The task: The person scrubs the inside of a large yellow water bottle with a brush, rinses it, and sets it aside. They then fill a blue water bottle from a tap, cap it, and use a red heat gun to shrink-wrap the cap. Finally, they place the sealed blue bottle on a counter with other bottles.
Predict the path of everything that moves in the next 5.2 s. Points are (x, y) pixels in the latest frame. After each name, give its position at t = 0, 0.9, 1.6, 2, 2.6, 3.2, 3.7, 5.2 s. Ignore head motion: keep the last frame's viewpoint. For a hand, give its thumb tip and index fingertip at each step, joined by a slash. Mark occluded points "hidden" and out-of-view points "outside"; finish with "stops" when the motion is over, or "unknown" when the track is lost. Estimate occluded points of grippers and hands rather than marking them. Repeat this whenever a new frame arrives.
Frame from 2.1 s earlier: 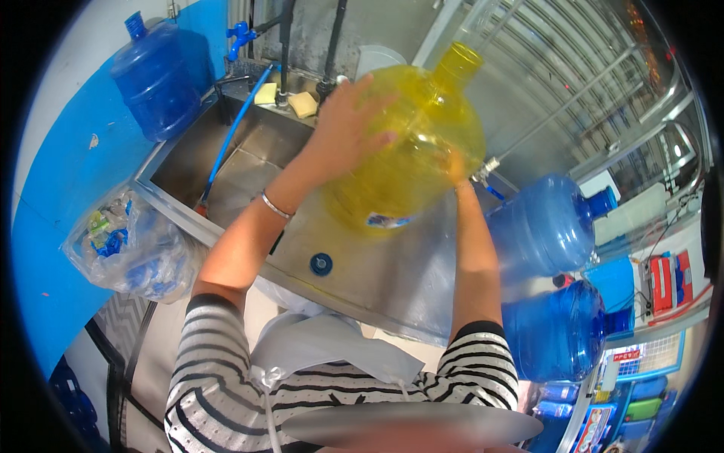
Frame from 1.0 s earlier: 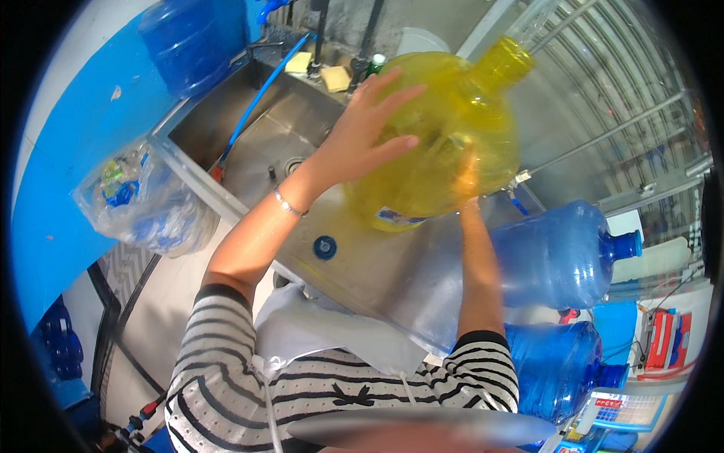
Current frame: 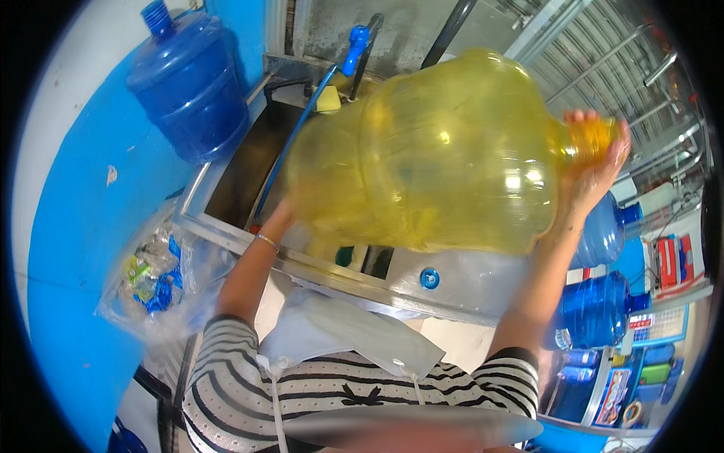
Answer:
large yellow water bottle: (436, 159) (362, 188) (358, 192) (344, 147) (312, 122) (349, 131) (407, 127) (524, 185)
left hand: (305, 189)/(311, 183) (251, 186)/(255, 178) (237, 189)/(242, 182) (205, 128)/(214, 120) (213, 25)/(231, 25) (249, 9)/(273, 7) outside (457, 237)/(429, 185)
right hand: (597, 142)/(597, 121) (486, 198)/(478, 194) (468, 199)/(460, 192) (439, 179)/(428, 170) (343, 185)/(327, 186) (333, 201)/(316, 202) (366, 201)/(347, 202) (538, 132)/(534, 121)

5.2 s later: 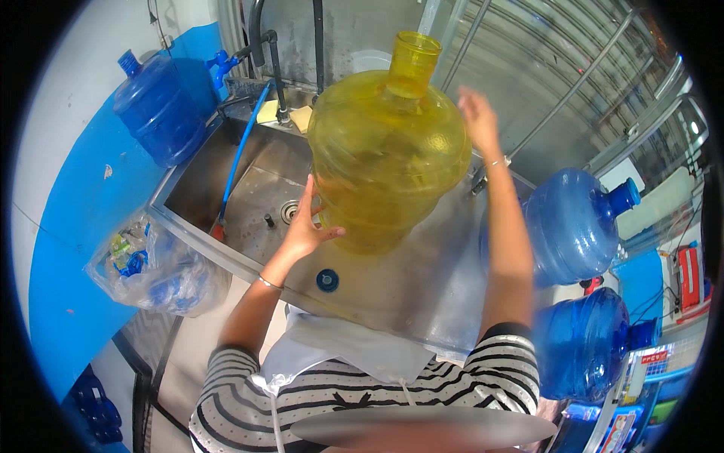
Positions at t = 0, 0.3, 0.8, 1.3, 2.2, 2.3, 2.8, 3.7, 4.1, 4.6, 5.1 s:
left hand: (342, 231)/(307, 175) (349, 229)/(308, 178) (355, 228)/(312, 177) (357, 224)/(318, 174) (336, 238)/(318, 194) (330, 252)/(323, 214) (350, 302)/(364, 288) (345, 321)/(366, 301) (257, 232)/(270, 218) (223, 208)/(232, 197) (228, 202)/(235, 192)
right hand: (457, 103)/(456, 94) (421, 157)/(425, 150) (439, 126)/(440, 123) (482, 127)/(467, 109) (470, 215)/(492, 191) (430, 258)/(451, 234) (396, 333)/(411, 316) (360, 315)/(364, 301) (297, 175)/(299, 166) (394, 65)/(400, 67) (377, 64)/(385, 69)

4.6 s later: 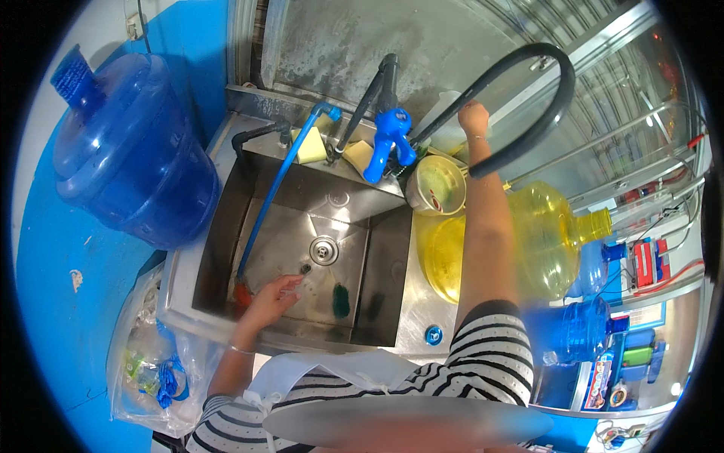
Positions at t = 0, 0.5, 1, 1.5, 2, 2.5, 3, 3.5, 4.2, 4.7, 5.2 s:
translucent plastic pitcher: (450, 125) (450, 125) (450, 125) (450, 125) (450, 125) (453, 122) (503, 118) (460, 213) (409, 240) (497, 188) (464, 122)
small white cap plug: hidden hidden hidden hidden hidden hidden hidden hidden hidden (473, 213) (474, 140)
blue bottle cap: hidden hidden hidden hidden (461, 96) hidden hidden hidden hidden (465, 178) hidden
left hand: (297, 298)/(300, 278) (294, 284)/(295, 266) (293, 287)/(293, 270) (294, 287)/(295, 270) (299, 287)/(300, 269) (300, 290)/(304, 270) (328, 287)/(335, 267) (376, 256)/(392, 245) (386, 209)/(385, 208) (445, 205)/(461, 187) (442, 128)/(454, 124)
right hand: (461, 104)/(462, 105) (444, 100)/(443, 102) (441, 99)/(442, 98) (442, 100)/(441, 98) (462, 95)/(464, 102) (448, 128)/(450, 126) (487, 125)/(488, 122) (435, 239)/(429, 233) (396, 260)/(390, 261) (457, 204)/(456, 198) (457, 118)/(459, 114)

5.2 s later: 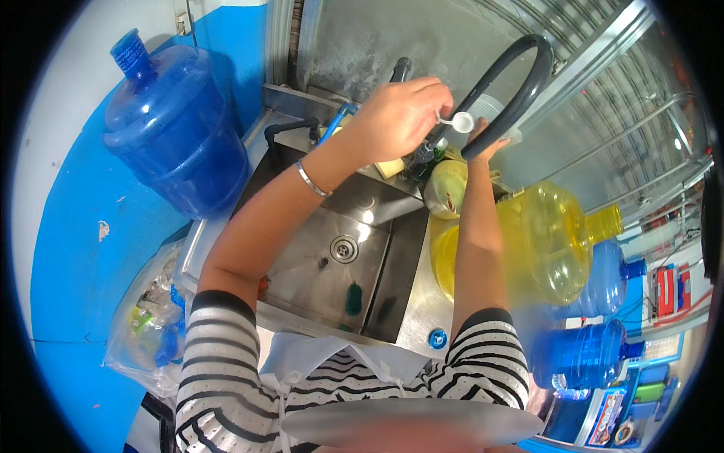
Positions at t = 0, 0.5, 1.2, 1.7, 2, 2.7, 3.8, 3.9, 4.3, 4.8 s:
translucent plastic pitcher: (480, 127) (465, 131) stops
small white cap plug: (462, 121) (440, 175) (352, 200) (348, 199) (342, 195) (330, 187) hidden hidden hidden (354, 203)
red toothbrush: (450, 202) (450, 202) (450, 202) (449, 200) (449, 198) (376, 205) (362, 219) (356, 222) (354, 224) (361, 222)
left hand: (432, 111)/(441, 107) (410, 162)/(421, 158) (345, 204)/(350, 205) (343, 180)/(344, 184) (435, 117)/(434, 104) (325, 171)/(332, 173) (342, 191)/(354, 189) (342, 191)/(353, 190) (337, 191)/(353, 188) (352, 211)/(361, 202)
right hand: (476, 126)/(479, 122) (452, 161)/(454, 157) (351, 205)/(350, 195) (451, 194)/(456, 192) (453, 220)/(455, 217) (387, 236)/(386, 215) (376, 248)/(369, 229) (375, 247)/(369, 229) (376, 251)/(367, 233) (383, 243)/(377, 227)

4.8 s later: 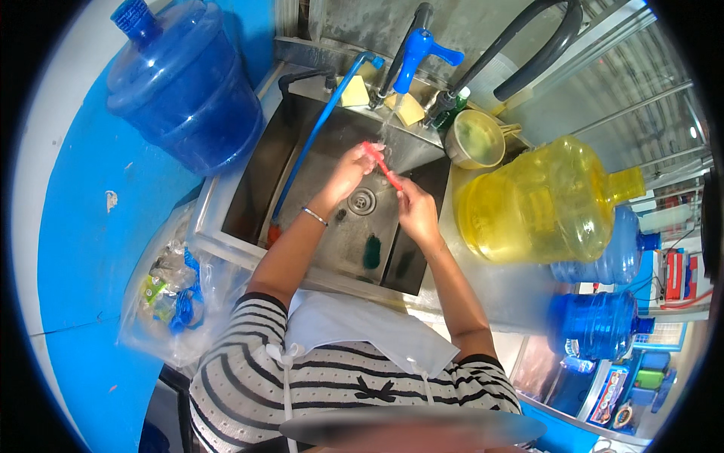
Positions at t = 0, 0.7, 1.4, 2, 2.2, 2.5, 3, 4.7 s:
small white cap plug: (374, 149) hidden hidden hidden (373, 158) (370, 164) (370, 165) hidden
red toothbrush: (384, 168) (380, 171) (386, 171) (390, 169) (390, 174) (394, 180) hidden hidden
left hand: (373, 158)/(382, 149) (368, 149)/(378, 137) (360, 133)/(382, 140) (363, 134)/(381, 141) (366, 139)/(380, 145) (368, 151)/(373, 150) (368, 152)/(378, 154) (455, 271)/(459, 273)
right hand: (407, 190)/(400, 173) (398, 198)/(391, 180) (403, 200)/(396, 183) (407, 197)/(400, 179) (408, 198)/(401, 181) (417, 203)/(408, 186) (441, 128)/(450, 103) (506, 312)/(511, 291)

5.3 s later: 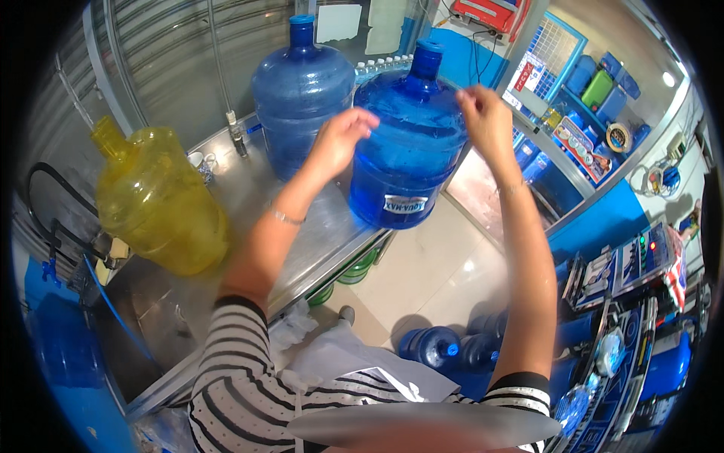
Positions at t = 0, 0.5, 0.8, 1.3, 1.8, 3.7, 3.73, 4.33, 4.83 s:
blue bottle cap: (430, 46) (428, 50) (423, 49) (415, 46) (378, 207) (322, 209) (323, 208) (334, 190) (340, 186)
left hand: (369, 124)/(375, 122) (427, 45)/(419, 51) (422, 42)/(414, 42) (414, 40)/(409, 34) (168, 178)/(143, 146) (316, 211)/(300, 204) (315, 211)/(297, 204) (324, 192)/(309, 188) (342, 196)/(322, 181)
right hand: (455, 95)/(460, 96) (400, 40)/(399, 39) (394, 43)/(391, 38) (390, 8)/(387, 23) (355, 192)/(374, 188) (319, 200)/(303, 193) (320, 201)/(304, 194) (331, 194)/(316, 178) (341, 184)/(323, 170)

